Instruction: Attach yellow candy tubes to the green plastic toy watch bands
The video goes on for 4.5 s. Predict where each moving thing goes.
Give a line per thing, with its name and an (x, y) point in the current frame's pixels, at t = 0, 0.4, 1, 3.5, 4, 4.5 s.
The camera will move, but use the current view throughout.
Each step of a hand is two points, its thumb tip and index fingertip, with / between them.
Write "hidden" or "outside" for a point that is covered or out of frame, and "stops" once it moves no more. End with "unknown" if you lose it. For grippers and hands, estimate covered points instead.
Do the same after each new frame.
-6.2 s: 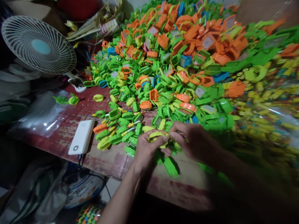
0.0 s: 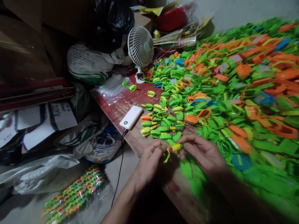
yellow toy watch band: (167, 155) (171, 157) (174, 159) hidden hidden hidden
yellow candy tube: (177, 147) (180, 149) (183, 152) hidden hidden hidden
yellow candy tube: hidden hidden hidden hidden (183, 159) (186, 152)
left hand: (167, 147)/(170, 153) (172, 148)/(174, 155) (175, 151)/(178, 159) (162, 154)/(168, 147) (170, 160)/(171, 154) (177, 155)/(174, 152)
right hand: (183, 143)/(178, 143) (187, 146)/(184, 145) (190, 151)/(187, 150) unknown

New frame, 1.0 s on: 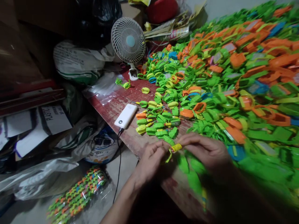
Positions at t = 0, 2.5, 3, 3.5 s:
yellow candy tube: hidden hidden (178, 154) (180, 148)
left hand: (169, 148)/(173, 156) (158, 151)/(163, 143) (166, 156)/(167, 150) (171, 151)/(168, 148)

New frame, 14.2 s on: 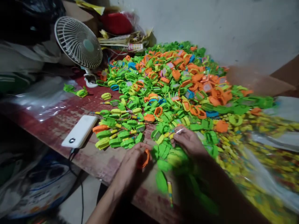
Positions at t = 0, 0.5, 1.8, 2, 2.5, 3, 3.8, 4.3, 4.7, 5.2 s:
orange toy watch band: (145, 158) (141, 152) (149, 176) (151, 181) (142, 170) (143, 175) (144, 170) (122, 149) (106, 135) (110, 136)
yellow candy tube: (175, 133) (153, 151) (158, 164) (159, 167) (152, 157) (149, 163) (154, 163) (111, 121) hidden hidden
yellow candy tube: hidden (160, 146) (163, 148) (164, 152) (166, 149) (163, 154) (168, 158) (148, 140) (149, 144) (149, 150)
yellow candy tube: hidden (149, 149) (142, 151) stops
left hand: (145, 149)/(149, 153) (153, 149)/(152, 152) (160, 168)/(160, 170) (160, 170)/(162, 169) (142, 156)/(149, 161) (140, 164)/(145, 172) (156, 166)/(150, 173) (112, 120)/(110, 120) (109, 132)/(109, 125) (137, 143)/(139, 140)
right hand: (174, 135)/(174, 133) (154, 152)/(153, 150) (156, 153)/(155, 160) (158, 154)/(156, 161) (157, 150)/(156, 151) (152, 157)/(152, 156) (159, 159)/(157, 164) (148, 141)/(141, 137) (145, 138)/(138, 135) (141, 153)/(138, 148)

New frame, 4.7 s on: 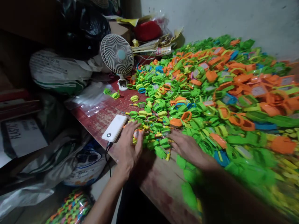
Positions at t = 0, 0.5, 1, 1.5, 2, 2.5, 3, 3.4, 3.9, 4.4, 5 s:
green toy watch band: (160, 152) (162, 149) (161, 159) (163, 163) (163, 164) (166, 174) (144, 126) hidden hidden hidden hidden
yellow candy tube: (177, 149) (179, 157) (174, 155) (173, 156) (173, 158) (183, 171) (154, 126) hidden hidden hidden hidden
green toy watch band: (165, 143) (165, 143) (165, 143) (165, 143) (165, 143) (165, 143) (165, 143) (163, 155) (159, 160) (156, 155) (163, 170)
yellow candy tube: (168, 156) (168, 156) (168, 156) (168, 156) (168, 156) (168, 156) (168, 156) (171, 155) (175, 155) (168, 163) (173, 163)
left hand: (141, 132)/(141, 125) (168, 147)/(169, 144) (157, 153)/(165, 160) (160, 157)/(167, 167) (163, 159)/(170, 169) (182, 174)/(177, 181) (155, 129)/(151, 126) (163, 163)/(167, 152) (159, 166)/(160, 147) (156, 157)/(161, 152) (160, 164)/(163, 172)
right hand: (172, 142)/(164, 138) (171, 158)/(166, 152) (174, 152)/(169, 151) (174, 156)/(171, 153) (173, 158)/(171, 157) (182, 174)/(181, 181) (181, 156)/(176, 155) (173, 154)/(164, 150) (168, 159)/(167, 151) (160, 164)/(158, 166) (170, 165)/(168, 162)

